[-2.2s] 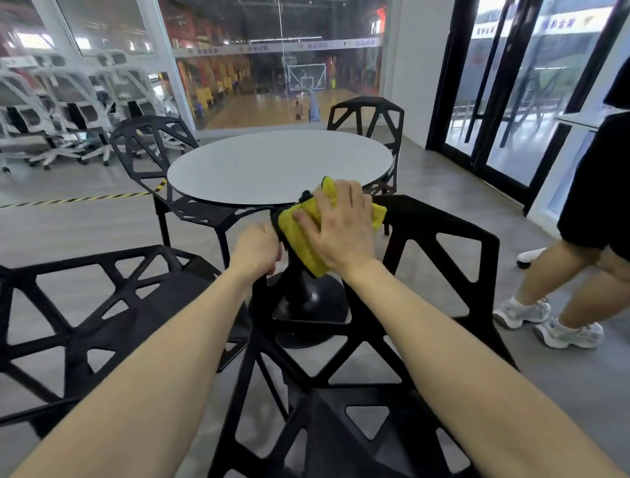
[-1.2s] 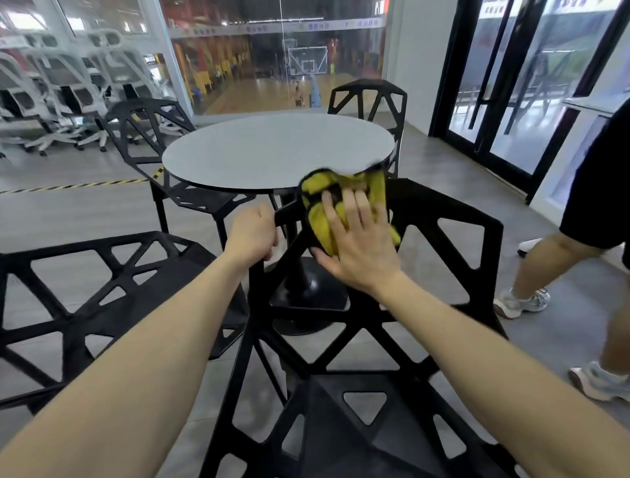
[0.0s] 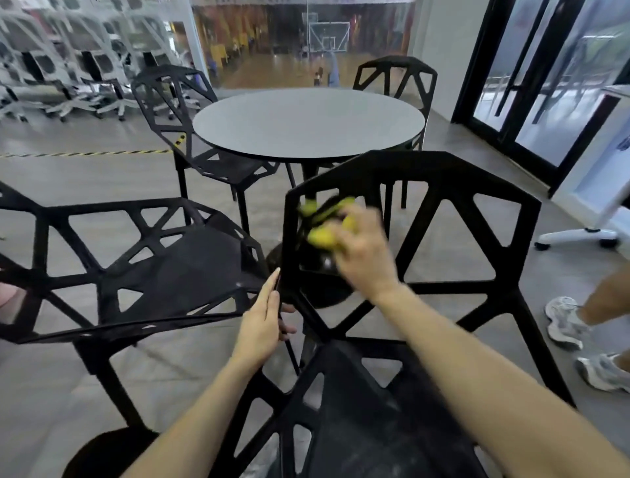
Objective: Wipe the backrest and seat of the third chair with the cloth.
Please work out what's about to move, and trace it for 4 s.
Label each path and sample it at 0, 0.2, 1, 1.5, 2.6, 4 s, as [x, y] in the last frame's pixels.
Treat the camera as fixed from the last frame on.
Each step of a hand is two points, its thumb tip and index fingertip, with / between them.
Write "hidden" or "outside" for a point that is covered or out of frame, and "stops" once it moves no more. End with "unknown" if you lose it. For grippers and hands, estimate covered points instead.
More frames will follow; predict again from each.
yellow cleaning cloth: [330, 224] [326, 206] [283, 283] [293, 281] [448, 173] [444, 170]
left hand: [277, 291]/[280, 268] [274, 290]/[281, 269] [269, 297]/[283, 309] [269, 298]/[278, 314] [338, 304]/[337, 270] [426, 185]/[424, 138]
right hand: [338, 235]/[331, 219] [318, 221]/[321, 200] [291, 296]/[278, 279] [301, 286]/[293, 275] [434, 193]/[442, 172] [447, 189]/[445, 174]

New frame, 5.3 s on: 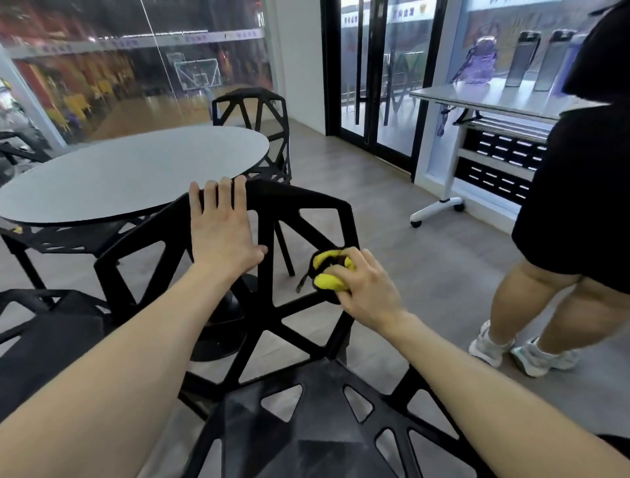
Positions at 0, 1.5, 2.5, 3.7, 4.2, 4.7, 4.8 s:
yellow cleaning cloth: [330, 271] [327, 325] [291, 334] [228, 398] outside [104, 441] [114, 403]
left hand: [265, 249]/[235, 177] [210, 368]/[216, 320] [132, 439]/[114, 392] [135, 426]/[120, 465] outside outside outside
right hand: [337, 283]/[326, 269] [319, 327]/[335, 303] [295, 341]/[283, 329] [223, 394]/[218, 380] outside/[91, 462] [98, 446]/[100, 419] [97, 392]/[107, 370]

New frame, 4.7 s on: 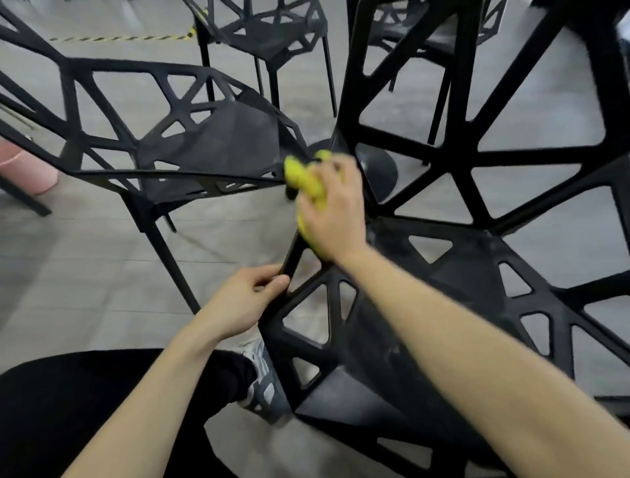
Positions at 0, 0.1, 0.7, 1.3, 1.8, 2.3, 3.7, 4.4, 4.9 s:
yellow cleaning cloth: [310, 195] [322, 170] [325, 281] [387, 244] [395, 235] [369, 236] [390, 235] [358, 252] [326, 258]
left hand: [285, 277]/[297, 281] [280, 285]/[293, 284] [285, 271]/[278, 297] [281, 273]/[286, 295] [324, 227]/[320, 250] [314, 244]/[332, 216] [303, 266]/[317, 244] [301, 266]/[297, 261] [285, 275]/[310, 267]
right hand: [307, 197]/[311, 177] [315, 153]/[324, 138] [311, 274]/[319, 258] [382, 231]/[387, 218] [387, 228]/[409, 209] [356, 255]/[377, 234] [393, 250]/[385, 226] [354, 230]/[363, 212] [331, 258]/[324, 234]

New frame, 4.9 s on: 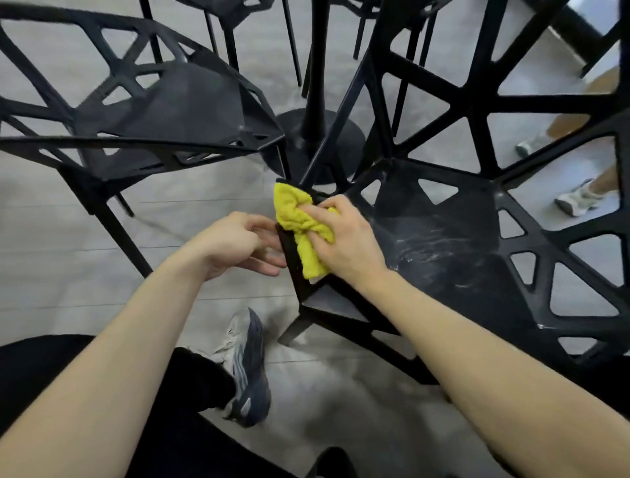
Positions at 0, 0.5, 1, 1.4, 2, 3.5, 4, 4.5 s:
yellow cleaning cloth: [304, 228] [293, 276] [335, 246] [325, 263] [344, 277] [470, 257] [539, 282] [539, 263]
left hand: [261, 249]/[287, 239] [263, 189]/[280, 210] [277, 209]/[277, 208] [279, 206]/[282, 205] [304, 246]/[303, 263] [355, 207]/[345, 208] [398, 291]/[415, 263] [389, 294]/[405, 271]
right hand: [309, 228]/[300, 203] [293, 300]/[286, 265] [329, 266]/[325, 234] [319, 273]/[340, 245] [338, 306]/[336, 267] [427, 264]/[460, 231] [520, 269]/[544, 251] [523, 246]/[542, 236]

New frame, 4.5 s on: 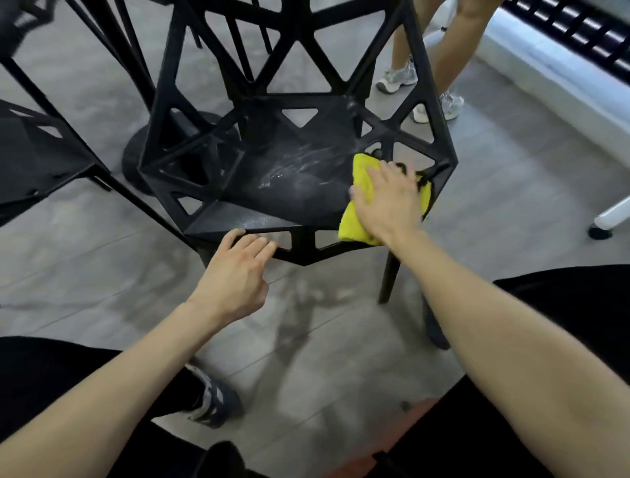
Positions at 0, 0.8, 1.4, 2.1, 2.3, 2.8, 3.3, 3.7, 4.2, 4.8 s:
yellow cleaning cloth: [374, 199] [292, 207] [315, 156] [228, 255] [253, 162] [230, 210] [230, 243] [256, 175] [269, 161] [321, 167]
left hand: [253, 283]/[267, 253] [207, 268]/[182, 198] [200, 275]/[196, 223] [163, 234]/[195, 241] [151, 201]/[173, 199] [165, 162]/[160, 174] [164, 167]/[153, 181] [163, 173]/[148, 192] [166, 177]/[148, 194] [168, 180]/[153, 195]
right hand: [352, 190]/[371, 173] [281, 212]/[274, 182] [293, 158]/[304, 141] [214, 281]/[205, 241] [235, 167]/[247, 144] [214, 213]/[227, 190] [216, 253]/[214, 221] [250, 178]/[250, 156] [269, 165]/[265, 145] [309, 176]/[310, 151]

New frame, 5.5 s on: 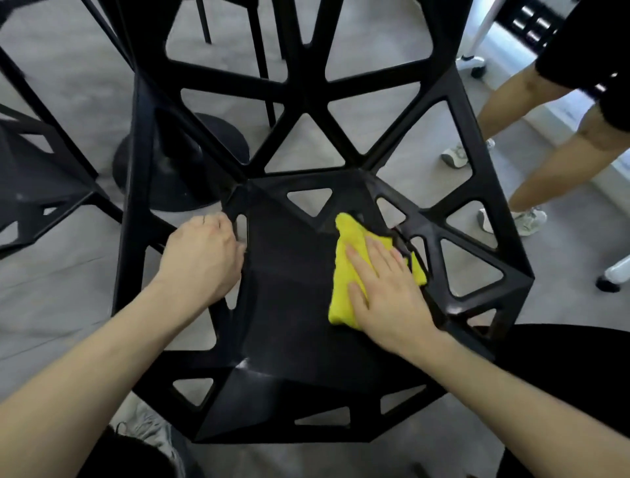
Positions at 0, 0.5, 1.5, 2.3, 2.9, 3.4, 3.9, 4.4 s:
yellow cleaning cloth: [366, 268] [311, 204] [264, 245] [383, 248] [403, 299] [372, 345] [414, 354] [461, 277]
left hand: [242, 241]/[216, 230] [227, 237]/[204, 237] [199, 255]/[183, 267] [207, 254]/[197, 250] [320, 401]/[296, 405] [297, 433]/[281, 441] [377, 377]/[373, 282] [461, 255]/[429, 251]
right hand: [353, 278]/[353, 241] [306, 214]/[304, 181] [257, 259]/[249, 222] [370, 261]/[377, 229] [382, 324]/[377, 282] [358, 418]/[365, 365] [460, 285]/[457, 307] [517, 236]/[500, 222]

